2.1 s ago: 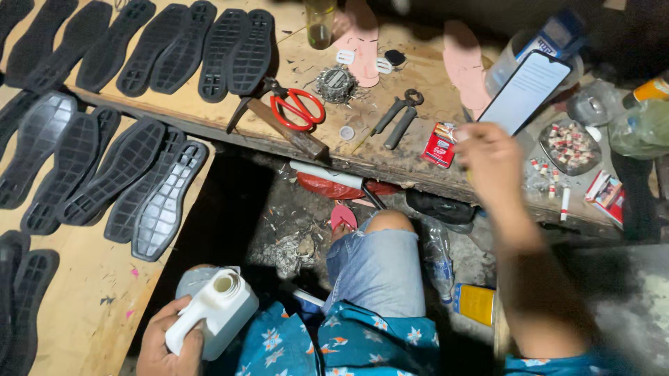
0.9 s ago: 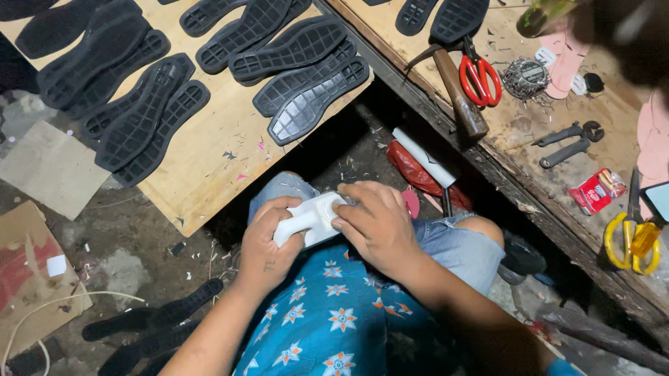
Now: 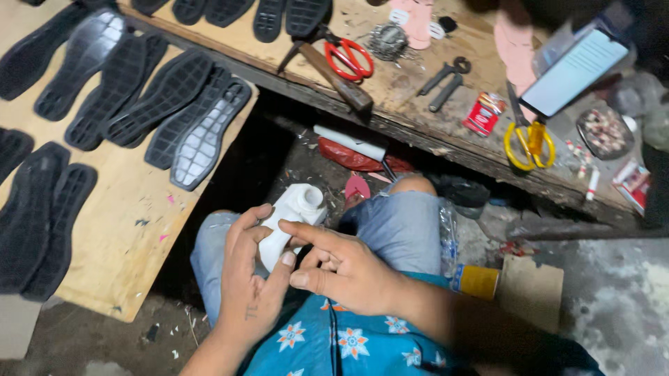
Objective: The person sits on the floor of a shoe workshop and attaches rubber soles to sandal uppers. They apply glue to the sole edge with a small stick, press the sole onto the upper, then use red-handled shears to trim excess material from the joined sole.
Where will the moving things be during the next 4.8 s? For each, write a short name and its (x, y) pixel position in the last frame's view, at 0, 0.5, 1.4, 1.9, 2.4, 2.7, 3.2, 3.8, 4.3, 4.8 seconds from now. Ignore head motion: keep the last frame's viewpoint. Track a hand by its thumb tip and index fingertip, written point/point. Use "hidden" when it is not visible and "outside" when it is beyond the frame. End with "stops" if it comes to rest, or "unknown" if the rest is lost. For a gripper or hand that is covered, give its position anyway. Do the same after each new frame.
white plastic jug: (291, 222) (515, 229) (480, 305) (483, 320) (479, 326) (479, 326) (479, 326) hidden hidden hidden
small white bottle cap: (313, 195) (557, 205) (477, 295) hidden hidden hidden hidden hidden hidden hidden
left hand: (290, 254)/(273, 232) (309, 262)/(311, 260) (277, 251)/(276, 252) (274, 256)/(272, 250) (280, 242)/(276, 236) (274, 236)/(274, 239) (283, 227)/(284, 223) (273, 248)/(262, 212) (313, 235)/(306, 199) (295, 215)/(285, 175)
right hand: (303, 277)/(288, 229) (525, 268)/(533, 245) (472, 310)/(489, 303) (465, 322)/(472, 329) (460, 281)/(460, 295) (431, 234)/(435, 219) (620, 169)/(632, 185) (428, 220)/(437, 210) (308, 241)/(297, 227) (294, 222)/(279, 208)

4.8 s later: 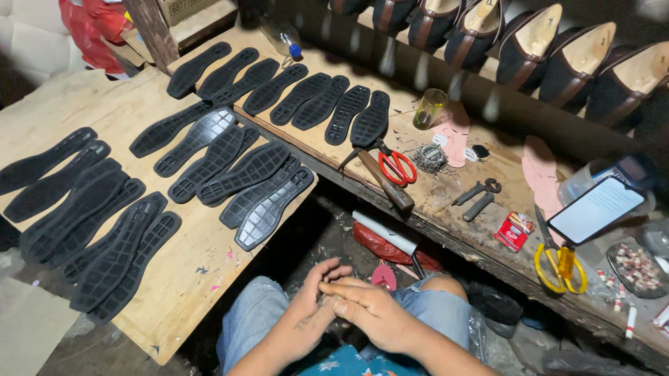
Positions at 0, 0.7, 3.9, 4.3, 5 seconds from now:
black shoe upper with pink underside: hidden hidden hidden (265, 319) (235, 335)
left hand: (340, 300)/(336, 263) (338, 299)/(334, 256) (297, 323)/(297, 306) (218, 320)/(213, 299) (225, 342)/(209, 323)

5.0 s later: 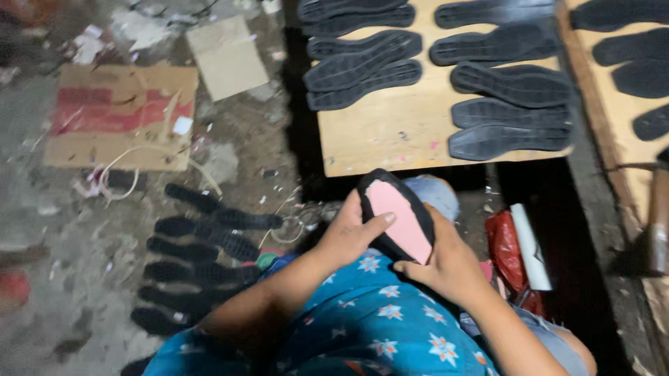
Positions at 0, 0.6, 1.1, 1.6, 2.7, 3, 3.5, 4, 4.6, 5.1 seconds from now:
black shoe upper with pink underside: (397, 217) (403, 202) (411, 202) (407, 201) (407, 197) (406, 197) (402, 197) (378, 192) (373, 224) (384, 232)
black rubber sole: hidden (176, 224) (176, 224) (176, 224) (187, 215) (182, 202) (174, 203) (191, 176) (375, 91) (344, 143)
black rubber sole: (195, 200) (195, 200) (195, 200) (195, 200) (195, 200) (193, 193) (188, 187) (203, 150) (401, 105) (415, 109)
left hand: (388, 216)/(382, 187) (260, 214)/(262, 213) (210, 216)/(207, 220) (208, 204)/(211, 207) (187, 180)/(178, 184) (194, 176)/(184, 185) (176, 177)/(174, 183) (168, 144)/(171, 142) (376, 105)/(387, 101) (361, 139)/(368, 123)
right hand: (397, 267)/(425, 204) (387, 243)/(419, 202) (386, 235)/(408, 201) (383, 230)/(407, 200) (385, 228)/(408, 199) (385, 226)/(407, 196) (376, 221)/(396, 191) (367, 221)/(394, 182) (388, 264)/(405, 210) (391, 265)/(409, 214)

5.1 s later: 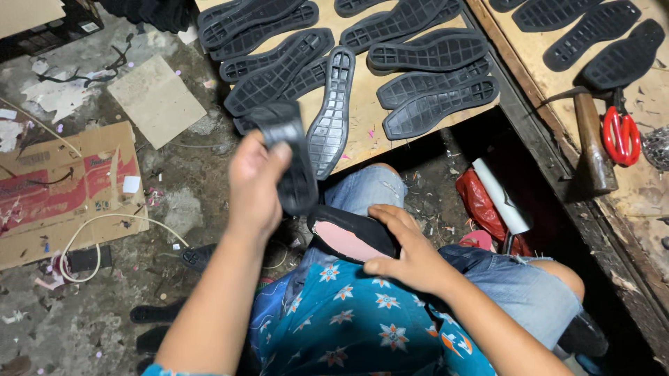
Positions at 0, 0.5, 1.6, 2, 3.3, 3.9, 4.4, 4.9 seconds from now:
black shoe upper with pink underside: (351, 236) (359, 234) (358, 194) (380, 184) (367, 205) (328, 195) (322, 204) (343, 186)
black rubber sole: (287, 157) (409, 228) (453, 220) (421, 205) (368, 185) (320, 162) (315, 167) (332, 155)
left hand: (290, 152)/(293, 134) (351, 241)/(329, 198) (349, 161)/(339, 137) (365, 156)/(367, 110) (382, 181)/(365, 133) (278, 124)/(272, 113) (274, 139)/(269, 124) (342, 163)/(330, 140)
right hand: (367, 269)/(371, 210) (436, 205)/(409, 210) (504, 242)/(450, 216) (421, 249)/(415, 188) (384, 219)/(397, 167) (380, 220)/(392, 180) (373, 229)/(387, 193) (376, 244)/(402, 198)

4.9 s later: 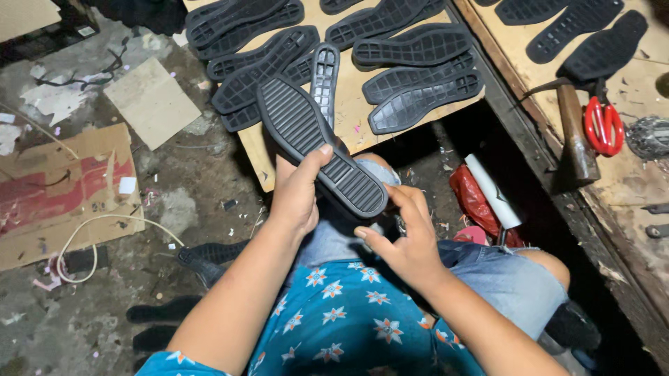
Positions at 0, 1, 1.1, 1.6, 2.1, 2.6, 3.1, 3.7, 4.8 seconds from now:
black shoe upper with pink underside: (326, 175) (337, 174) (335, 172) (326, 155) (327, 164) (348, 174) (369, 173) (377, 181) (418, 225)
black rubber sole: (319, 148) (353, 153) (352, 152) (348, 151) (346, 157) (326, 165) (348, 172) (357, 182) (459, 230)
left hand: (325, 153)/(314, 132) (367, 163)/(347, 128) (367, 164)/(348, 127) (368, 165)/(342, 136) (370, 196)/(340, 158) (347, 203)/(341, 169) (352, 183)/(370, 177) (362, 195)/(368, 181) (419, 296)/(416, 189)
right hand: (360, 233)/(384, 186) (376, 234)/(399, 196) (375, 234)/(396, 199) (370, 235)/(389, 203) (361, 247)/(384, 210) (349, 257)/(369, 212) (369, 257)/(398, 212) (378, 268)/(406, 228) (499, 210)/(534, 156)

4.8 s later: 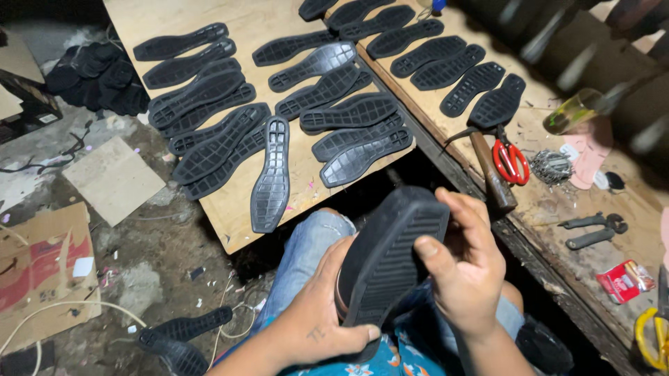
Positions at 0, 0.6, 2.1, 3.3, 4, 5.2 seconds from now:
black shoe upper with pink underside: (361, 266) (320, 234) (339, 219) (336, 246) (334, 243) (322, 240)
black rubber sole: (395, 266) (348, 223) (318, 220) (316, 237) (316, 238) (299, 234)
thin yellow stick: hidden hidden (534, 229) hidden (526, 239) (343, 256)
left hand: (372, 334)/(358, 235) (367, 273)/(343, 209) (332, 231)/(330, 216) (323, 264)/(324, 238) (327, 268)/(324, 231) (315, 268)/(306, 227)
right hand: (420, 244)/(439, 197) (388, 245)/(405, 192) (343, 290)/(369, 243) (531, 235)/(547, 218) (545, 242)/(548, 241) (343, 267)/(336, 254)

